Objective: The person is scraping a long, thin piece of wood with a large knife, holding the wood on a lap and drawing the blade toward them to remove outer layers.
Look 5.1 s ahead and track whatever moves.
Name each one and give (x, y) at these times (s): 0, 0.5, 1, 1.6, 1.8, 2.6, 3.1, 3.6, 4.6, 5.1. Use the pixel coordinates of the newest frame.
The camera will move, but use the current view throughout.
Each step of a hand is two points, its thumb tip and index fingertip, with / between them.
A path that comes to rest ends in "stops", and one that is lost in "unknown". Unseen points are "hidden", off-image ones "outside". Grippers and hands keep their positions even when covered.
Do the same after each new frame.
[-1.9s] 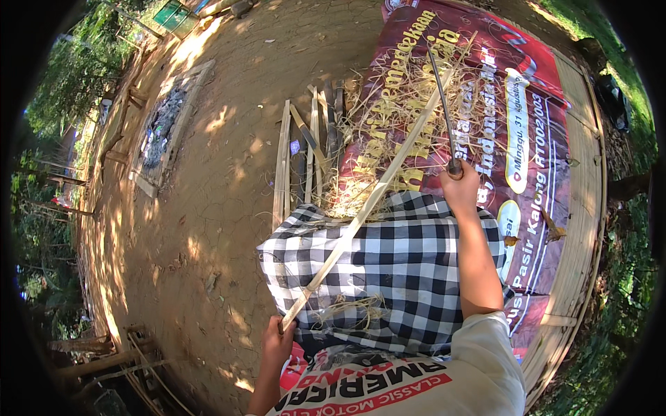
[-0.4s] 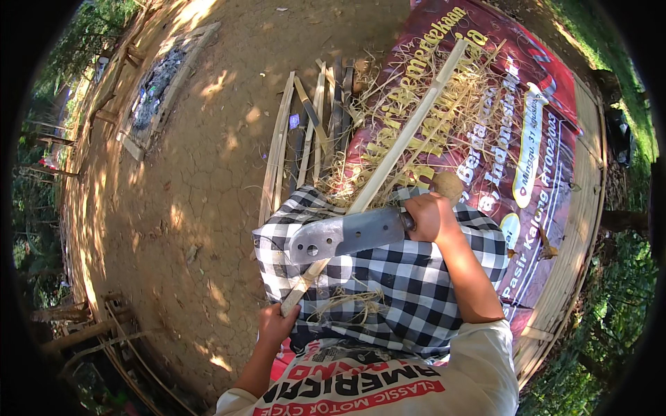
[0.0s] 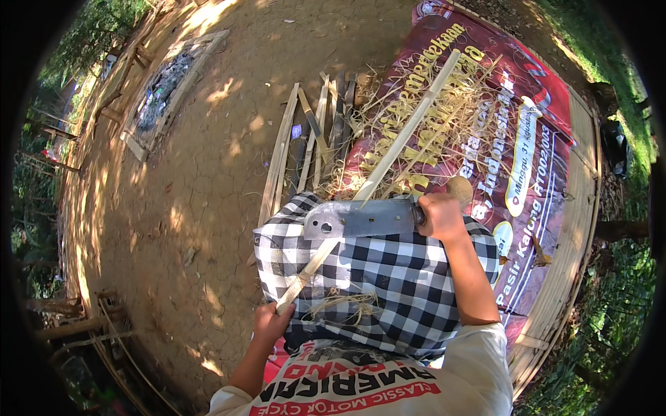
large knife with wooden handle: (380, 217) (345, 236) (382, 188) (344, 231) (382, 171) (419, 153) (366, 209) (409, 155) (374, 190) (435, 135)
long thin bamboo strip: (377, 175) (368, 171) (373, 169) (371, 167) (378, 162) (381, 169) (379, 163) (368, 160) (368, 163) (375, 169)
left hand: (292, 306)/(285, 310) (289, 304)/(283, 311) (289, 303)/(284, 311) (288, 303)/(282, 310) (286, 303)/(278, 310) (281, 299)/(272, 310) (280, 300)/(270, 310) (278, 301)/(271, 311) (268, 302)/(265, 308) (271, 300)/(266, 306)
right hand: (420, 221)/(424, 210) (387, 238)/(390, 228) (421, 201)/(428, 193) (385, 232)/(389, 221) (412, 199)/(421, 192) (435, 186)/(440, 180) (403, 216)/(408, 205) (433, 184)/(439, 177) (409, 199)/(414, 185) (448, 165)/(452, 161)

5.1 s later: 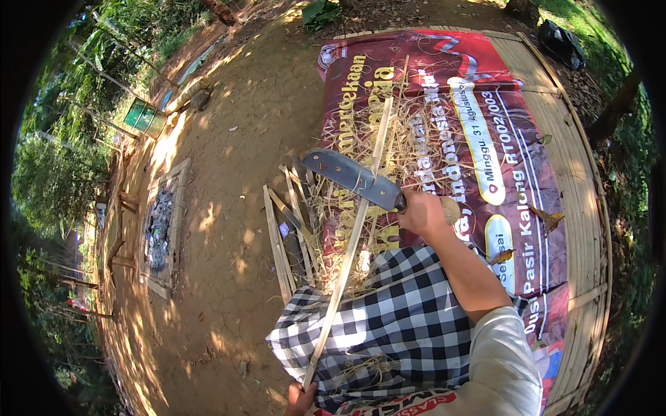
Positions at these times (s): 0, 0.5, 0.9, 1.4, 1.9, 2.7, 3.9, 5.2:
large knife with wooden handle: (376, 188) (357, 236) (442, 140) (418, 172) (354, 298) (346, 301) (358, 226) (369, 203)
long thin bamboo strip: (355, 237) (345, 228) (353, 216) (354, 244) (346, 247) (370, 247) (340, 242) (347, 245)
right hand: (402, 208)/(405, 201) (392, 228)/(389, 216) (439, 181)/(446, 181) (405, 212)/(409, 208) (383, 276)/(379, 269) (379, 287)/(373, 274) (392, 246)/(395, 234) (393, 220)/(399, 211)

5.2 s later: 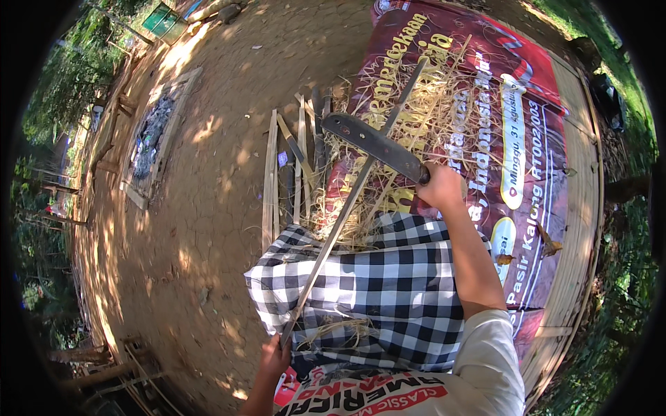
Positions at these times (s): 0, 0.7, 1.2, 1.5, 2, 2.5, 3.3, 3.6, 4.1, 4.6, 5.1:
large knife with wooden handle: (395, 157) (451, 126) (364, 189) (391, 163) (392, 177) (412, 169) (350, 263) (392, 197) (408, 190) (404, 201) (379, 230)
long thin bamboo strip: (354, 193) (371, 184) (330, 175) (351, 173) (360, 194) (376, 194) (386, 223) (378, 214) (381, 209) (375, 201) (369, 207)
right hand: (415, 183)/(423, 176) (446, 166)/(451, 167) (398, 207)/(400, 195) (410, 211)/(411, 204) (398, 227)/(397, 220) (410, 213)/(413, 219) (377, 297)/(378, 294) (395, 256)/(394, 255) (406, 249)/(406, 250) (404, 256)/(406, 253) (390, 273)/(392, 270)

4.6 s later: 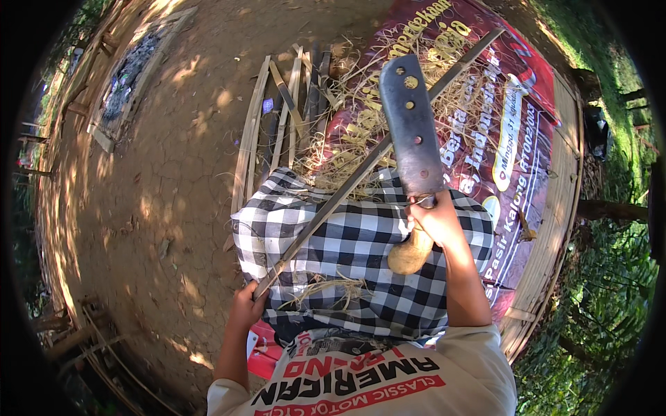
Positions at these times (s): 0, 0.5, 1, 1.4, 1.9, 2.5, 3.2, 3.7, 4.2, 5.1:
large knife with wooden handle: (417, 156) (388, 181) (386, 171) (382, 170) (381, 162) (360, 186) (295, 237) (323, 205) (304, 235) (302, 241)
long thin bamboo strip: (375, 156) (367, 161) (374, 161) (379, 160) (370, 164) (371, 157) (358, 142) (336, 122) (328, 130) (324, 127)
left hand: (267, 293)/(261, 295) (266, 292)/(260, 296) (269, 292)/(263, 295) (271, 292)/(265, 293) (272, 291)/(266, 294) (271, 290)/(266, 294) (265, 286)/(261, 295) (269, 279)/(264, 297) (269, 275)/(264, 295) (266, 275)/(260, 295)
right hand: (410, 211)/(413, 208) (395, 227)/(398, 224) (394, 225)/(394, 221) (394, 224)/(393, 221) (380, 225)/(381, 220) (362, 241)/(362, 238) (324, 267)/(329, 257) (338, 251)/(340, 246) (333, 267)/(333, 263) (329, 276)/(331, 272)

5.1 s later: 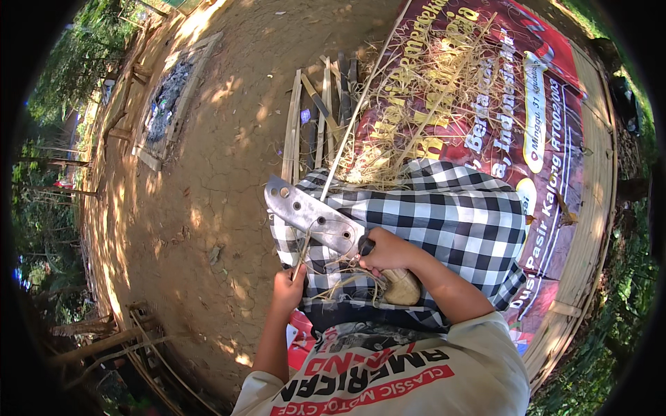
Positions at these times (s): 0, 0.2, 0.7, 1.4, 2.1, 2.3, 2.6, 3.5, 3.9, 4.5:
large knife with wooden handle: (335, 230) (329, 241) (345, 222) (413, 151) (443, 149) (441, 152) (433, 151) (397, 167) (399, 167) (369, 200)
long thin bamboo strip: (351, 125) (347, 123) (352, 126) (430, 111) (394, 164) (391, 147) (397, 150) (403, 168) stops
left hand: (303, 265)/(297, 285) (302, 265)/(296, 285) (313, 261)/(306, 269) (318, 236)/(297, 243) (298, 275)/(286, 278) (301, 278)/(294, 276) stops
right hand: (360, 263)/(363, 259) (359, 271)/(360, 267) (365, 258)/(363, 248) (400, 206)/(404, 202) (443, 202)/(445, 202) (442, 202)/(443, 200) (432, 200)/(433, 199) (402, 220)/(403, 220) (399, 223)/(399, 222) (389, 239)/(392, 235)

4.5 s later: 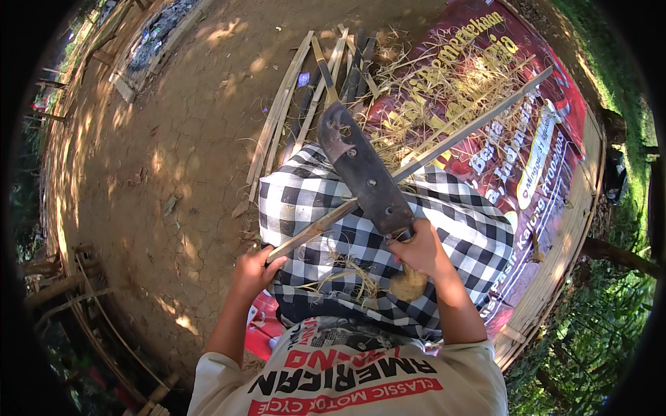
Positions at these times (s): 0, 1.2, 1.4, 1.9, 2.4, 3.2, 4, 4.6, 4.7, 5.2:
large knife with wooden handle: (378, 193) (372, 196) (351, 214) (338, 229) (364, 217) (339, 228) (382, 172) (371, 191) (377, 190) (465, 135)
long thin bamboo strip: (414, 165) (407, 160) (411, 161) (412, 155) (418, 150) (399, 132) (399, 123) (400, 127) (400, 132) (404, 134)
right hand: (390, 239)/(393, 236) (375, 250)/(378, 249) (372, 254)/(377, 251) (357, 263)/(359, 252) (391, 258)/(401, 239) (376, 252)/(385, 239) (413, 207)/(422, 197) (412, 212)/(416, 200) (419, 211)/(423, 199) (474, 181)/(479, 175)

